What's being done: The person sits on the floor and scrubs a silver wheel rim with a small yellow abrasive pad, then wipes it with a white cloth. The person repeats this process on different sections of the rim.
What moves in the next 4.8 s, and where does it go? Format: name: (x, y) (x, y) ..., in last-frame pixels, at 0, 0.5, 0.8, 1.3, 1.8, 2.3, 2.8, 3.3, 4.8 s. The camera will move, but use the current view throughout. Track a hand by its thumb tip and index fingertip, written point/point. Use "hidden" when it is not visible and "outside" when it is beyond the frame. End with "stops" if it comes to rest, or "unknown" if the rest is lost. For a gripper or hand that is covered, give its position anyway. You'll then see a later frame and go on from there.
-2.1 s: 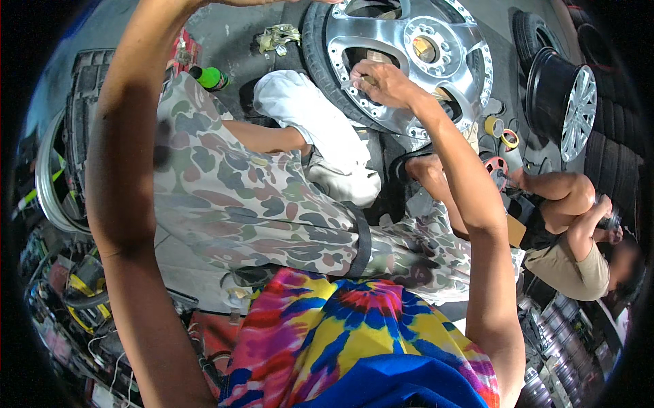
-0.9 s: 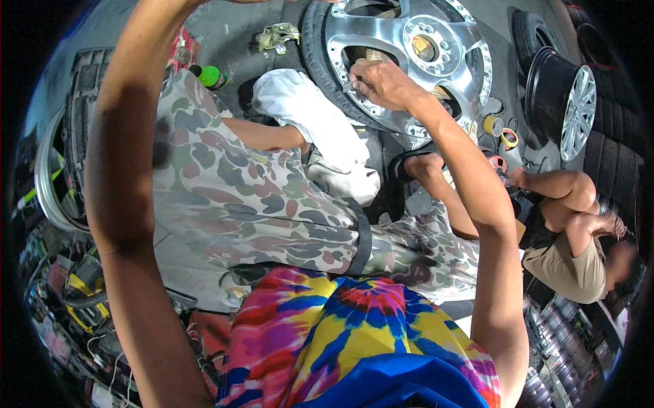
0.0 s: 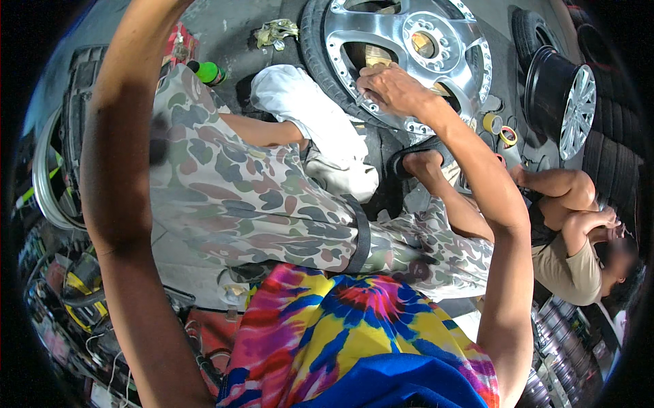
small yellow-handled scraper: (364, 97) (368, 104) (373, 106) (402, 42) (404, 110) (384, 127) (419, 61) (409, 97) (423, 125)
left hand: outside outside outside (397, 49)/(377, 42) outside/(370, 1) outside/(360, 1) (378, 1)/outside (366, 2)/outside (388, 130)/(377, 111)
right hand: (372, 94)/(370, 90) (375, 96)/(371, 96) (383, 102)/(376, 100) (403, 50)/(396, 41) (402, 112)/(406, 113) (380, 126)/(384, 131) (420, 60)/(429, 58) (406, 89)/(413, 84) (426, 110)/(423, 110)

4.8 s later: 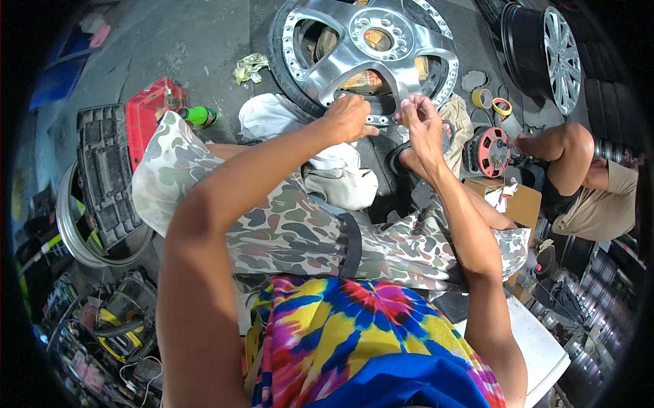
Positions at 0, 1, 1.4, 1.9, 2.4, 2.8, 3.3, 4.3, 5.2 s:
small yellow-handled scraper: (405, 117) (372, 97) (371, 96) (368, 91) (365, 89) (369, 94) (369, 91) (365, 88) (346, 88)
left hand: (374, 131)/(360, 115) (305, 30)/(290, 46) (289, 17)/(280, 35) (285, 14)/(274, 33) (281, 12)/(269, 30) (280, 15)/(260, 36) (279, 14)/(258, 36) (276, 13)/(257, 34) (276, 26)/(256, 40)
right hand: (402, 102)/(401, 102) (376, 84)/(381, 86) (378, 85)/(381, 87) (376, 81)/(378, 84) (372, 78)/(376, 81) (377, 83)/(383, 86) (375, 81)/(380, 84) (369, 78)/(370, 78) (349, 89)/(353, 86)

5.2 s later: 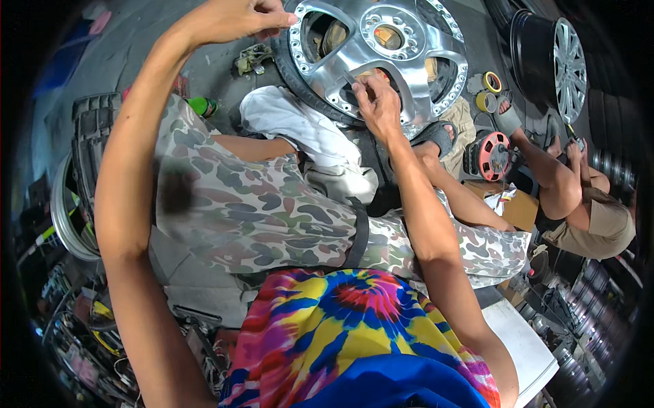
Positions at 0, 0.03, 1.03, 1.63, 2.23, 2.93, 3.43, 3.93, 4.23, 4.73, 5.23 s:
small yellow-handled scraper: (355, 85) (354, 85) (396, 118) (447, 118) (375, 158) (389, 150) stops
white cloth: (300, 125) (300, 125) (300, 125) (300, 125) (310, 130) (309, 127) (314, 122) (321, 92) (316, 131) (308, 140) (352, 160)
left hand: (292, 17)/(270, 30) (291, 22)/(272, 33) (298, 82)/(303, 63) (359, 122)/(343, 105) (278, 126)/(271, 110) (331, 150)/(338, 135) (327, 114)/(319, 111) (262, 68)/(277, 63) (275, 118)/(272, 112) (208, 101)/(205, 85) (218, 96)/(212, 86)
right hand: (356, 86)/(361, 84) (355, 87)/(359, 84) (398, 120)/(400, 122) (448, 112)/(443, 110) (372, 168)/(376, 163) (334, 151)/(341, 153) (334, 134)/(339, 133) (362, 103)/(360, 105) (332, 146)/(342, 93) (326, 200)/(344, 183) (344, 185)/(333, 160)

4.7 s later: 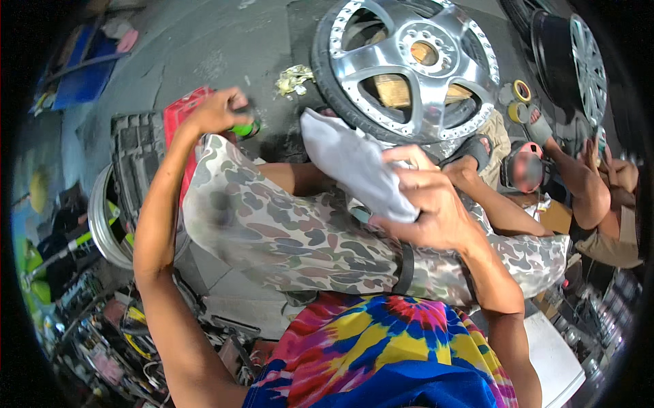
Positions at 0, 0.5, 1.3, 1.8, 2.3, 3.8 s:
white cloth: (358, 166) (398, 186) (351, 158) (346, 162) (391, 166) (383, 159)
green bottle with black cap: (243, 124) (254, 116) (278, 111) (273, 113) (276, 115) (253, 121)
left hand: (254, 122)/(250, 106) (262, 116)/(256, 106) (279, 123)/(277, 107) (271, 124)/(266, 107) (283, 114)/(278, 103) (253, 118)/(239, 109)
right hand: (376, 224)/(392, 208) (393, 211)/(383, 187) (317, 120)/(306, 117) (308, 120)/(310, 122) (353, 142)/(362, 137) (409, 134)/(418, 136)

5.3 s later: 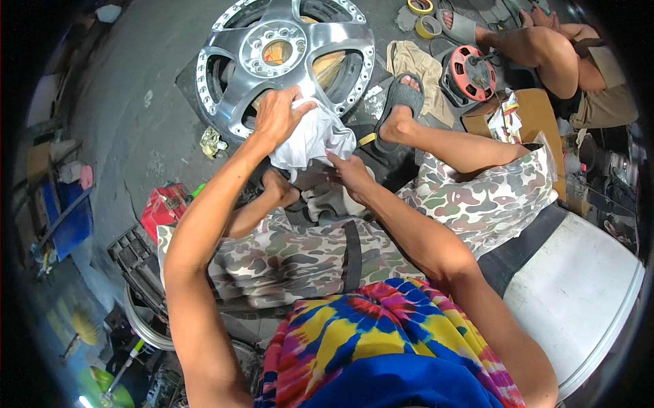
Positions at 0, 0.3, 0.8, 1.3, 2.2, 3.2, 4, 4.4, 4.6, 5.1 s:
small yellow-handled scraper: (366, 140) (366, 140) hidden hidden (277, 110) (287, 90) (278, 94) (262, 110) (259, 111) (255, 117)
white cloth: (312, 136) (312, 140) (311, 141) (320, 137) (282, 195) stops
left hand: (315, 105)/(297, 104) (317, 111)/(293, 112) (316, 111)/(289, 112) (327, 103)/(298, 104) (326, 248)/(317, 226) (307, 252)/(296, 234) stops
right hand: (325, 152)/(324, 159) (322, 168)/(341, 175) (358, 145)/(359, 139) (367, 150)/(363, 147) (277, 98)/(278, 99) (290, 85)/(286, 86) (278, 87)/(277, 91) (261, 101)/(267, 99) (260, 103)/(265, 100) (256, 108)/(263, 106)

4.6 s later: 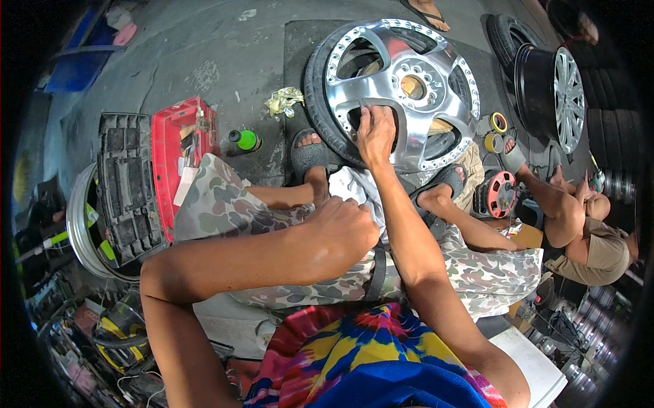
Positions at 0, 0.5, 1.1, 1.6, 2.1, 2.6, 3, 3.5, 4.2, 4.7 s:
small yellow-handled scraper: (364, 115) (357, 117) (349, 119) (350, 117) (348, 116) hidden hidden hidden (372, 140) (379, 149)
left hand: (354, 256)/(356, 233) (357, 257)/(358, 234) (357, 256)/(358, 237) (356, 251)/(359, 235) (349, 255)/(361, 240) (396, 342)/(415, 310) (402, 360)/(429, 332) (297, 98)/(298, 89) (290, 97)/(286, 94) (296, 100)/(287, 96)
right hand: (367, 109)/(370, 110) (360, 111)/(363, 113) (352, 113)/(354, 112) (349, 112)/(354, 110) (350, 117)/(353, 116) (350, 112)/(354, 109) (350, 119)/(352, 117) (361, 133)/(360, 127) (371, 139)/(372, 134) (387, 148)/(384, 143)

